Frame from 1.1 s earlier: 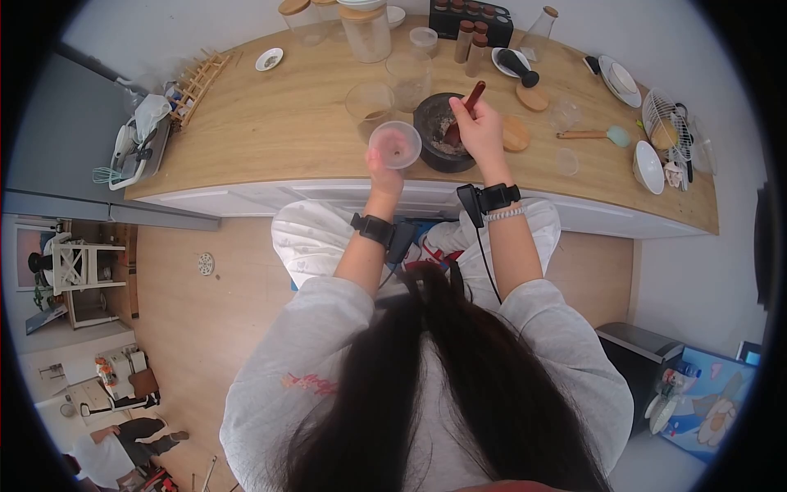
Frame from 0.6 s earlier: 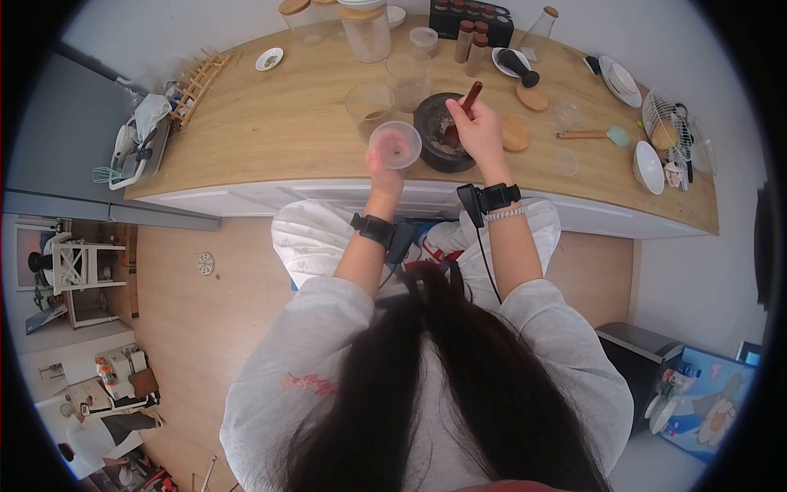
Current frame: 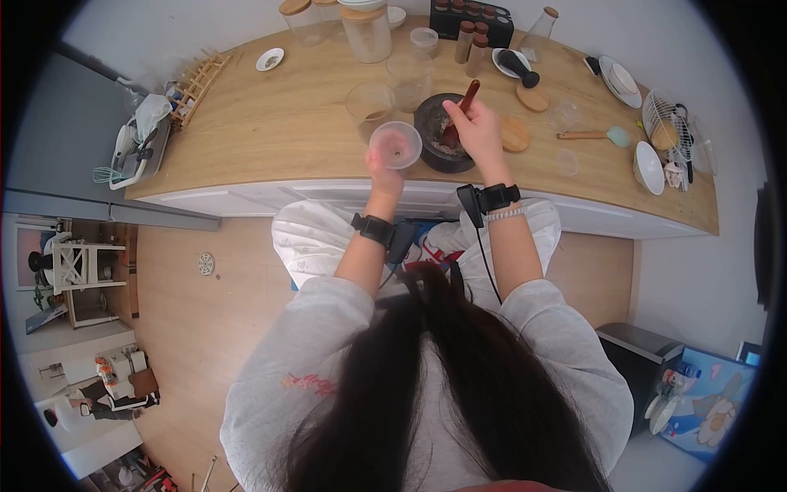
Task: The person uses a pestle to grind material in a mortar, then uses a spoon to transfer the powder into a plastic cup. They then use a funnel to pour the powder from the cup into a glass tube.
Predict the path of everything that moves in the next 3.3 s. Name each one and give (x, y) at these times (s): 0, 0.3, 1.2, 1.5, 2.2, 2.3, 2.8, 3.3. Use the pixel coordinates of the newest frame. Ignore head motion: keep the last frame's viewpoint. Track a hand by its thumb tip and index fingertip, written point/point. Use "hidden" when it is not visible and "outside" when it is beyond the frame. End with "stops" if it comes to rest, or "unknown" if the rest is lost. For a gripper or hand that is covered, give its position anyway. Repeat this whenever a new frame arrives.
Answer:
right hand: (448, 105)/(453, 113) (447, 104)/(454, 113) (448, 104)/(453, 113) (451, 101)/(454, 109) (471, 92)/(467, 104) (472, 92)/(468, 105) (487, 88)/(477, 99) (468, 99)/(460, 105)

